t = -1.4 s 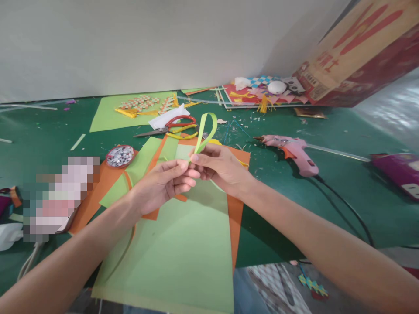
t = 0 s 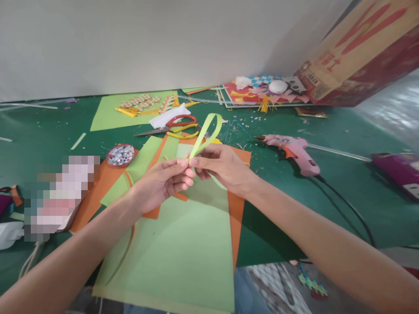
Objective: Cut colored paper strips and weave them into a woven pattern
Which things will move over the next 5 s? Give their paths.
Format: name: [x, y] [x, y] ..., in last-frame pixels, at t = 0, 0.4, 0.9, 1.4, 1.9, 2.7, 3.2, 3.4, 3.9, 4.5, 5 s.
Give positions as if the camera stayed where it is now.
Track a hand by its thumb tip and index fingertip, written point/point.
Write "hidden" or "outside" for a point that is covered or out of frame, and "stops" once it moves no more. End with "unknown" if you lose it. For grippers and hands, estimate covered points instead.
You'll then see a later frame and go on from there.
light green paper strip: [207, 135] [206, 136] [213, 150] [210, 146] [201, 145] [199, 146] [196, 143] [197, 146] [198, 146] [191, 155] [187, 174]
left hand: [190, 164]/[190, 169] [191, 163]/[190, 169] [192, 163]/[185, 173] [186, 162]/[182, 171] [183, 162]/[179, 171] [186, 163]/[178, 173] [178, 160]/[175, 168] [177, 164]/[176, 169] [178, 165]/[177, 170] [191, 162]/[185, 157] [198, 165]/[198, 185]
right hand: [187, 162]/[190, 164] [187, 164]/[186, 165] [185, 163]/[179, 164] [190, 155]/[188, 159] [203, 136]/[208, 150] [216, 121]/[208, 128] [216, 123]/[213, 133] [214, 126]/[219, 134] [215, 129]/[223, 136] [208, 140]/[215, 146] [192, 162]/[203, 163]

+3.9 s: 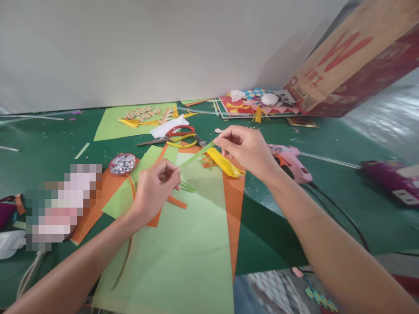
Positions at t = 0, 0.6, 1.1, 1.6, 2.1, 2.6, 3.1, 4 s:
light green paper strip: [196, 156] [191, 165] [187, 182] [185, 182] [186, 180] [189, 174] [194, 171] [193, 177]
left hand: [178, 173]/[177, 178] [190, 171]/[185, 166] [197, 174]/[197, 192] [192, 173]/[195, 190] [191, 173]/[196, 190] [190, 175]/[191, 191] [191, 177]/[191, 194] [195, 173]/[195, 196]
right hand: [213, 140]/[220, 146] [206, 150]/[213, 156] [191, 172]/[201, 172] [192, 177]/[189, 174] [190, 176]/[190, 174] [192, 171]/[197, 173] [200, 162]/[208, 168] [191, 175]/[200, 174]

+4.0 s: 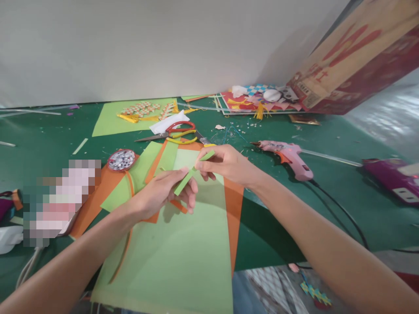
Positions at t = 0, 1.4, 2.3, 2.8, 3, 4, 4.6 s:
light green paper strip: [192, 173] [198, 165] [201, 162] [202, 162] [202, 162] stops
left hand: [195, 169]/[194, 193] [192, 171]/[178, 192] [195, 177]/[183, 197] [197, 178]/[187, 198] [199, 179]/[190, 201] [197, 184]/[186, 197] [194, 182]/[188, 198]
right hand: [190, 170]/[200, 171] [193, 167]/[197, 170] [188, 175]/[200, 178] [189, 175]/[204, 179] stops

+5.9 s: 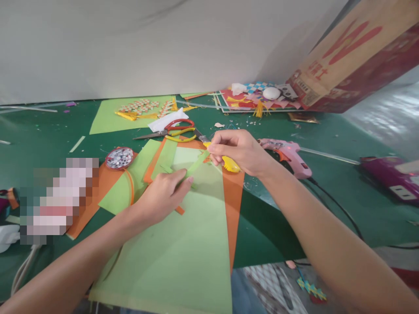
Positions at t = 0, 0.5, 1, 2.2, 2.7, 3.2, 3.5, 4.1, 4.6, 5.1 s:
light green paper strip: [197, 164] [198, 162] [199, 162] [182, 144] [194, 151] [184, 164] [177, 162] stops
long orange paper strip: [132, 194] [132, 194] [132, 194] [132, 194] [132, 194] [132, 194] [132, 194] [132, 194] [161, 182] [193, 169]
left hand: [189, 178]/[179, 194] [189, 179]/[179, 194] [190, 178]/[180, 193] [178, 164]/[172, 186] [187, 175]/[181, 190] [151, 136]/[157, 157] [142, 136]/[145, 154] [136, 166]/[133, 175] [153, 186]/[149, 183] [199, 170]/[183, 167]
right hand: [205, 149]/[218, 156] [207, 148]/[221, 156] [205, 145]/[223, 155] [211, 136]/[217, 148] [182, 167]/[179, 171] [177, 173]/[184, 180] [186, 162]/[185, 152] [163, 210]/[166, 200] [172, 182]/[176, 194] [191, 151]/[199, 166]

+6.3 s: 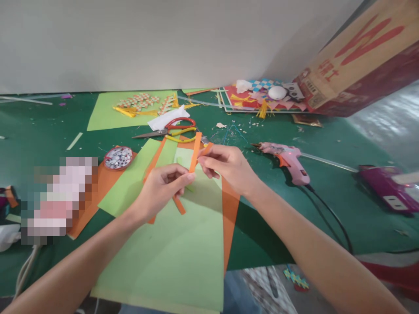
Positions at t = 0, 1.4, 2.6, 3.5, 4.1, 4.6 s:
long orange paper strip: [194, 157] [198, 174] [191, 194] [188, 186] stops
left hand: [196, 175]/[189, 186] [204, 184]/[190, 199] [201, 178]/[201, 191] [196, 171]/[194, 180] [197, 172]/[197, 178] [195, 170]/[197, 176]
right hand: [197, 159]/[202, 164] [199, 161]/[192, 168] [194, 177]/[197, 189] [195, 167]/[186, 163] [196, 166]/[186, 163] [195, 165]/[188, 167]

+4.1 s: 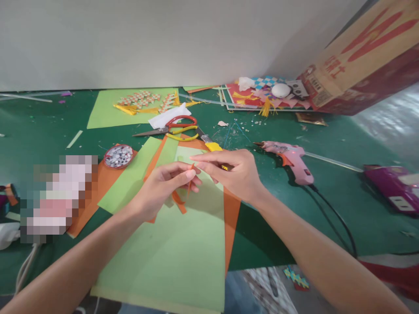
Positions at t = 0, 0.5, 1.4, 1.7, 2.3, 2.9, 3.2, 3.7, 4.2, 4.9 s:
right hand: [197, 164]/[187, 161] [197, 163]/[190, 166] [195, 167]/[188, 169] [193, 169]/[192, 174] [197, 164]/[186, 159] [197, 165]/[185, 160] [197, 165]/[183, 163] [197, 165]/[183, 161] [196, 165]/[193, 172] [200, 161]/[193, 165]

